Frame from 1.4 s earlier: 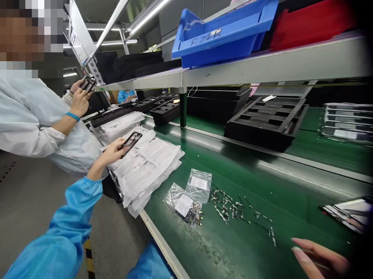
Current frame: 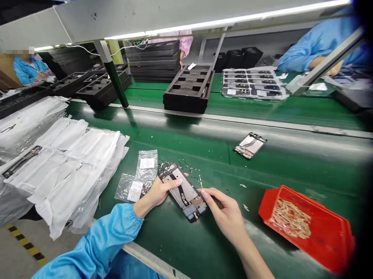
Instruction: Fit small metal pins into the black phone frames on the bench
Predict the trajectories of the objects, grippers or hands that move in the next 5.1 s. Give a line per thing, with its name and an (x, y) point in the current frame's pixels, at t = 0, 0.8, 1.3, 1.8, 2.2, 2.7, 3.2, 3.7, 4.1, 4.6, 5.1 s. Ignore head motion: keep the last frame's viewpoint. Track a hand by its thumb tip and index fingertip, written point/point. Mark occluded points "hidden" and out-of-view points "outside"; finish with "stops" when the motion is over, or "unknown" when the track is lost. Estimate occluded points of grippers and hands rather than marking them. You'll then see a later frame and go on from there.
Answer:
left hand: (183, 181)/(184, 175) (182, 190)/(185, 183) (184, 195)/(185, 191) (186, 195)/(188, 192) (189, 194)/(189, 188) (185, 185)/(184, 180) (187, 188)/(188, 182) (184, 185)/(184, 180) (181, 182)/(181, 175) (181, 182)/(182, 176) (185, 186)/(186, 181)
right hand: (203, 194)/(197, 195) (203, 204)/(193, 198) (203, 208)/(193, 205) (200, 208)/(191, 205) (200, 203)/(197, 204) (199, 198)/(198, 199) (199, 199)/(197, 198) (204, 196)/(201, 192) (202, 197)/(198, 192) (201, 197)/(199, 195) (201, 195)/(201, 198)

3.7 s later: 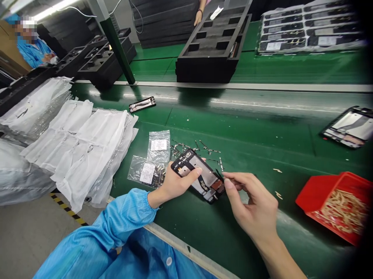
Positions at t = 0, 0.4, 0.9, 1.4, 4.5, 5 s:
black phone frame: (198, 176) (195, 174) (196, 174) (198, 173) hidden (210, 181)

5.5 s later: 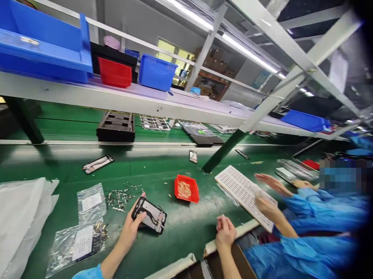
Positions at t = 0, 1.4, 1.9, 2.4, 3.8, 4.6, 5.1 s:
black phone frame: (149, 215) (144, 259) (144, 259) (143, 259) (143, 259) (149, 253) (147, 253)
black phone frame: (97, 164) (97, 164) (97, 164) (116, 162) (160, 191) stops
teal tweezers: hidden (174, 232) (159, 237) (166, 240) (166, 241) hidden hidden
left hand: (145, 209)/(145, 198) outside/(137, 238) (147, 278)/(137, 236) (114, 167)/(105, 158) (149, 218)/(150, 208) (145, 267)/(139, 235) unknown

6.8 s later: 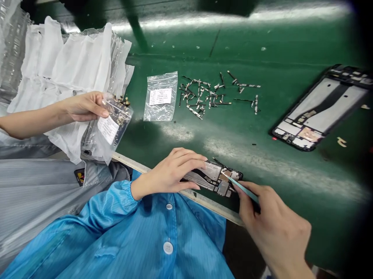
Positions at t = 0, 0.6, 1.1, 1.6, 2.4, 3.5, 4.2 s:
teal tweezers: (242, 188) (254, 193) (248, 188) (248, 188) (247, 188) (247, 194) (240, 186)
right hand: (240, 186)/(244, 184) (250, 189)/(253, 187) (245, 185)/(247, 182) (244, 184)/(245, 180) (245, 185)/(246, 182) (236, 187)/(241, 184) (237, 182)/(239, 180)

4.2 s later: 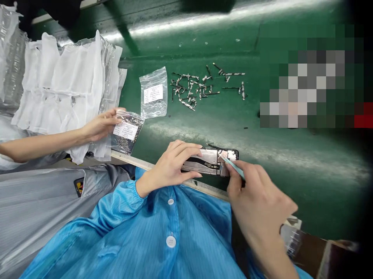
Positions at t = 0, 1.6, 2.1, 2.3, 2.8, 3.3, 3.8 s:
black phone frame: (209, 161) (199, 158) (194, 157) stops
teal tweezers: (235, 167) hidden (266, 169) stops
left hand: (207, 178)/(202, 157) (193, 172)/(195, 155) (194, 173)/(194, 153) (194, 172)/(195, 153) (192, 171)/(195, 154) stops

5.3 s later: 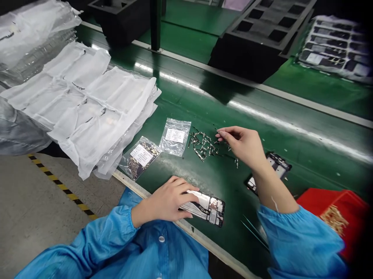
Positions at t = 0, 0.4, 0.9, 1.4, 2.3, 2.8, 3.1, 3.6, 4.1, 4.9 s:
clear labelled bag full of metal pins: (140, 157) (140, 157) (138, 151) (160, 166) (190, 177) (169, 160) stops
left hand: (194, 220)/(197, 203) (194, 221)/(196, 203) (165, 168)/(165, 154) (156, 171)/(158, 147) (194, 189)/(207, 165) (194, 175)/(202, 159) (215, 197)/(206, 177) (211, 186)/(217, 173) (206, 195)/(212, 180) (227, 195)/(223, 176)
right hand: (222, 133)/(219, 134) (221, 133)/(213, 129) (230, 170)/(225, 164) (194, 177)/(185, 172) (214, 183)/(212, 186) (222, 186)/(221, 178) (219, 185)/(218, 192) (232, 182)/(226, 180) (228, 181)/(224, 183) (231, 184)/(226, 185)

